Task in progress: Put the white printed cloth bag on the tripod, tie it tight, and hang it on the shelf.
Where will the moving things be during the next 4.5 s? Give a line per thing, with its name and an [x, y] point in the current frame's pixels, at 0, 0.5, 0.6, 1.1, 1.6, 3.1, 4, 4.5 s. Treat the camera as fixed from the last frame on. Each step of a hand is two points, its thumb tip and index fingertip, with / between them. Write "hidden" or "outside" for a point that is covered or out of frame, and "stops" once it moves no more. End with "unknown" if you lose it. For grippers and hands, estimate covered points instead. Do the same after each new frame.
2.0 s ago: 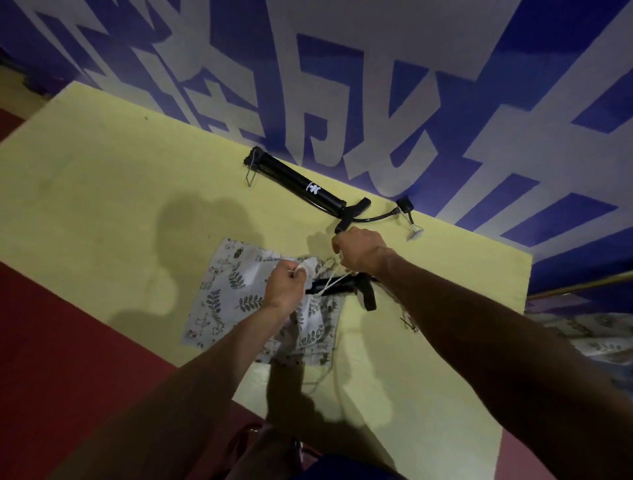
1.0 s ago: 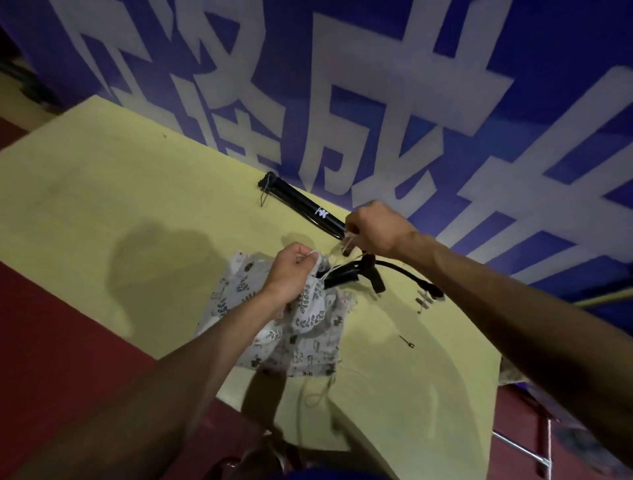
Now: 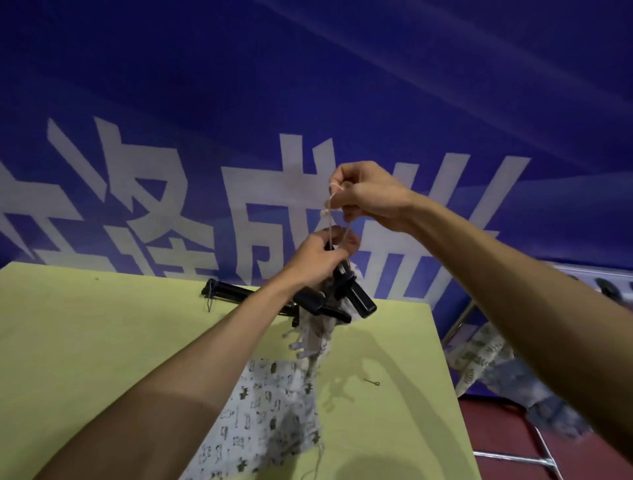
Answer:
white leaf-print drawstring bag: [316, 329] [473, 338] [503, 330] outside outside outside outside hidden
black hand pump with hose: [343, 284] [435, 289] [461, 290] [578, 316] outside outside outside outside
left hand: [356, 243]/[360, 239] [456, 264]/[445, 275] [485, 260]/[476, 267] [557, 278]/[585, 262] outside outside [562, 264]/[574, 260] [362, 279]/[368, 273]
right hand: [331, 204]/[333, 195] [473, 194]/[496, 181] [511, 191]/[539, 179] [622, 219]/outside outside outside [602, 270]/[585, 263] [398, 271]/[388, 270]

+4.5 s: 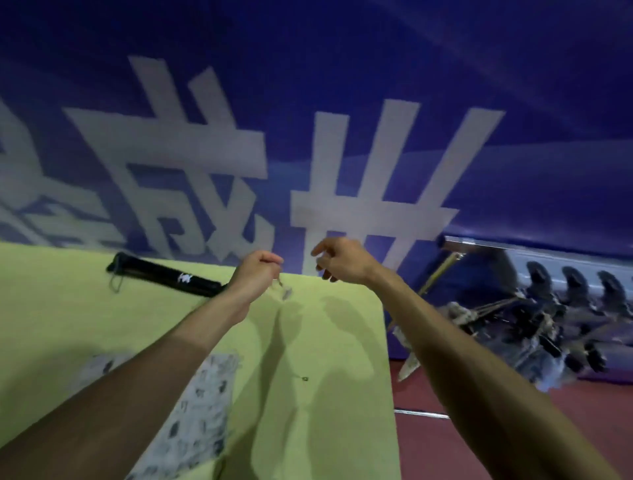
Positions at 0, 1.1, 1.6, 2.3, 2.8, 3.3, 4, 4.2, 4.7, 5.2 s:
white animal-print drawstring bag: [183, 411] [128, 400] [137, 410] [159, 421] [64, 414] [26, 355] [80, 356] [79, 357] [73, 373] [83, 391]
black hand pump with white logo: [173, 277] [173, 277] [173, 277] [173, 277] [173, 277] [173, 277] [174, 278] [175, 281] [193, 288] [267, 316]
left hand: [278, 271]/[283, 264] [198, 357]/[198, 361] [224, 395]/[220, 397] [202, 370]/[202, 375] [81, 321]/[90, 325] [81, 284]/[68, 288] [143, 333]/[150, 339] [141, 345]/[149, 347] [132, 354]/[136, 364] [124, 347]/[130, 349]
right hand: [325, 260]/[315, 257] [232, 296]/[234, 286] [286, 378]/[288, 353] [233, 373]/[236, 370] [133, 346]/[127, 348] [137, 309]/[132, 317] [204, 299]/[205, 278] [210, 308]/[205, 285] [224, 326]/[222, 309] [323, 335]/[302, 330]

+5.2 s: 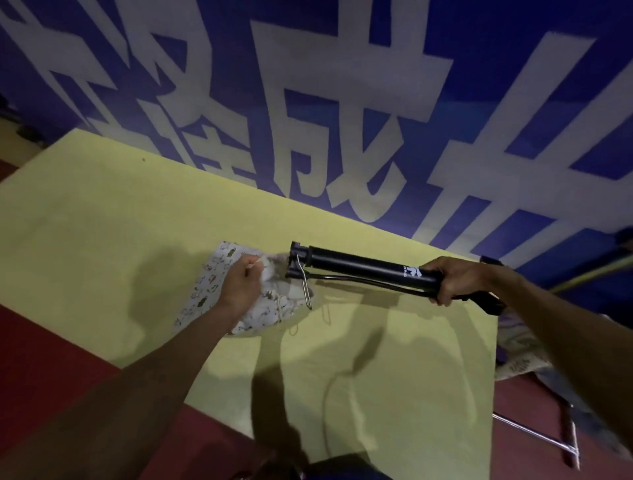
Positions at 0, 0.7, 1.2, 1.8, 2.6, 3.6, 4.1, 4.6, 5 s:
white animal-print drawstring bag: [242, 290] [264, 304] [336, 350] [339, 348] [329, 364] [363, 326] [367, 340] [352, 338] [371, 320]
black hand pump with white logo: [381, 271] [369, 285] [370, 308] [384, 332] [388, 350] [414, 302] [425, 304] [412, 306] [432, 275]
left hand: [261, 263]/[264, 267] [273, 304]/[282, 293] [380, 297]/[383, 305] [347, 268]/[350, 269] [354, 284]/[361, 292] [391, 251]/[396, 261] [422, 258]/[415, 272] [417, 263]/[405, 275] [405, 235]/[395, 246]
right hand: [445, 306]/[422, 295] [436, 329]/[423, 321] [401, 335]/[400, 334] [386, 334]/[383, 345] [364, 354]/[364, 353] [425, 279]/[430, 278] [439, 272]/[428, 254] [412, 278]/[414, 267] [421, 242]/[441, 261]

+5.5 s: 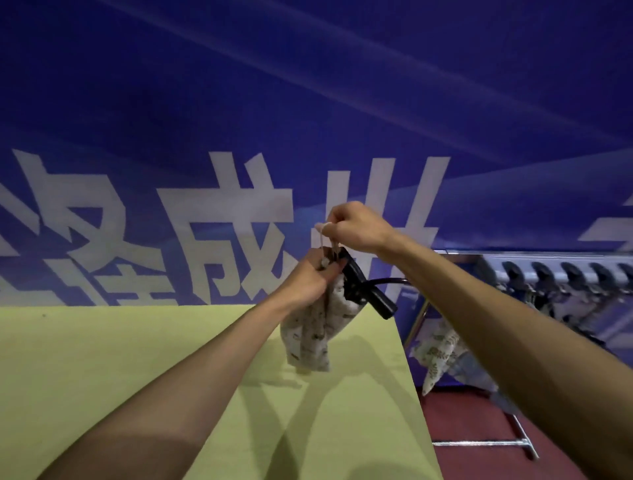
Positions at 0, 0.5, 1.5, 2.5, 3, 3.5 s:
white animal-print drawstring bag: [316, 322] [410, 318] outside outside outside outside
black hand pump with white logo: [358, 285] [466, 267] outside outside outside outside
left hand: [346, 255]/[348, 264] [460, 250]/[454, 228] outside outside outside outside
right hand: [316, 224]/[327, 239] [443, 188]/[463, 201] outside outside outside outside

